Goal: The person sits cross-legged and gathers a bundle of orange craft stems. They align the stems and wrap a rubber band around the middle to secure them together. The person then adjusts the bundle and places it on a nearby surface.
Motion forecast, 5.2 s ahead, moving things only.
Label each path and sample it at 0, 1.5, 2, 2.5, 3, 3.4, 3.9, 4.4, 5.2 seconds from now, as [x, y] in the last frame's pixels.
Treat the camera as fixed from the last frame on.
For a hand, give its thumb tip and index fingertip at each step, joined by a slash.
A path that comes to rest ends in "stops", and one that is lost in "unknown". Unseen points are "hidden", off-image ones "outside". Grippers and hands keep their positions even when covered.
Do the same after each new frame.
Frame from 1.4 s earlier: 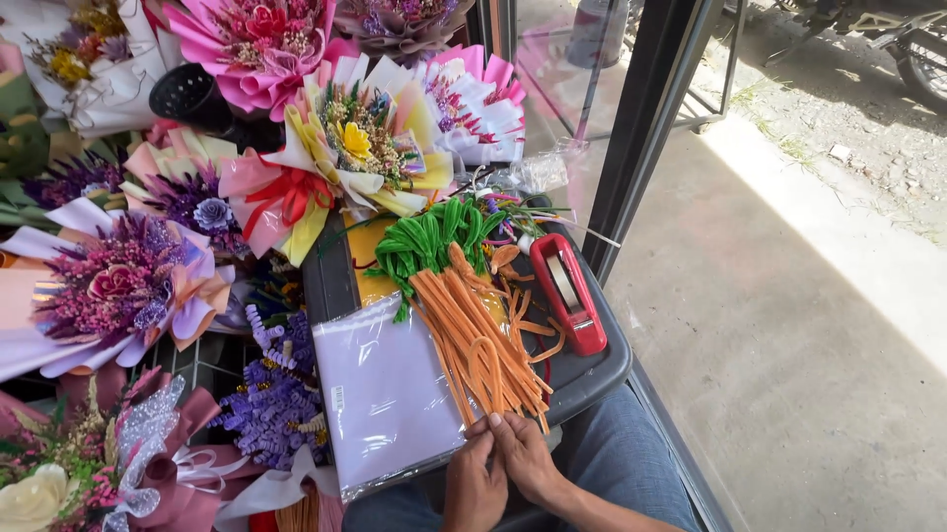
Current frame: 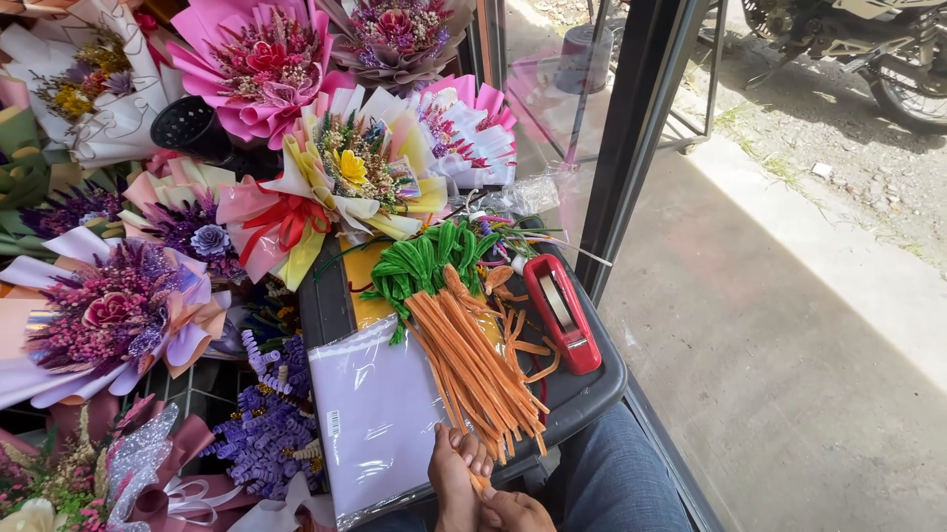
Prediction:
folded orange pipe cleaners: [475, 476] [472, 462] [469, 462] [484, 422] [470, 450] [455, 463] [455, 465] [455, 464] [462, 443]
left hand: [439, 422]/[457, 445] [437, 417]/[454, 423] [433, 410]/[448, 418] [442, 396]/[475, 381] [429, 402]/[447, 404] [412, 405]/[426, 411] [418, 415]/[435, 423] [418, 416]/[438, 415] [459, 434]/[472, 429]
right hand: [482, 488]/[500, 518] [491, 477]/[510, 510] [488, 479]/[507, 513] [503, 450]/[518, 490] [489, 472]/[507, 512] [473, 477]/[495, 517] [473, 480]/[491, 521] [476, 485]/[499, 522] [478, 474]/[497, 509]

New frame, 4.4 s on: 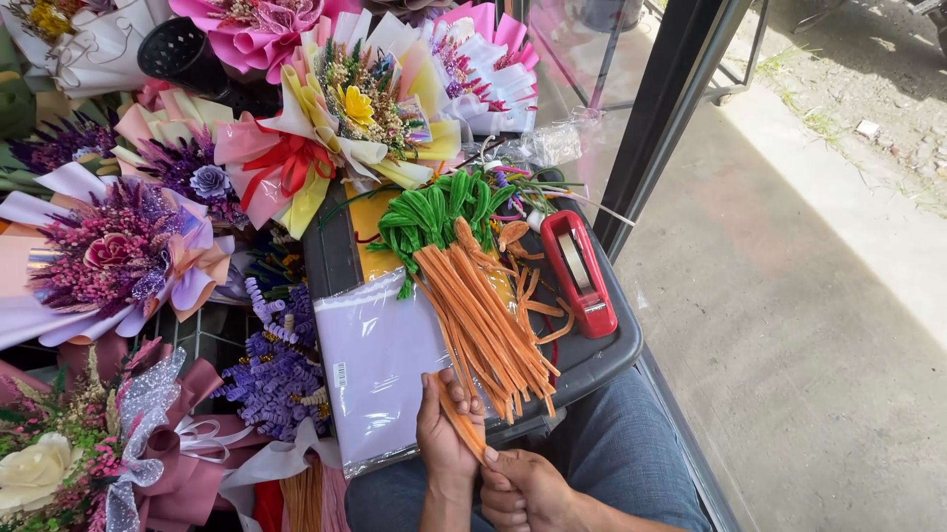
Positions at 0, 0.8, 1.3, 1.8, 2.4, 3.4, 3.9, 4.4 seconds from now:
folded orange pipe cleaners: [463, 426] [471, 405] [467, 419] [457, 394] [411, 440] [462, 329] [428, 338] [458, 359]
single orange pipe cleaner: hidden hidden hidden hidden hidden hidden [513, 340] [474, 320]
left hand: [427, 376]/[447, 375] [468, 397]/[481, 390] [465, 406]/[475, 420] [449, 393]/[464, 416] [392, 425]/[410, 429] [453, 342]/[475, 342] [410, 341]/[433, 346] [465, 366]/[473, 367]
right hand: [485, 447]/[507, 484] [487, 436]/[505, 471] [472, 430]/[493, 442] [475, 414]/[485, 432] [488, 327]/[490, 334] [483, 375]/[469, 385] [493, 340]/[486, 336] [461, 338]/[459, 352]

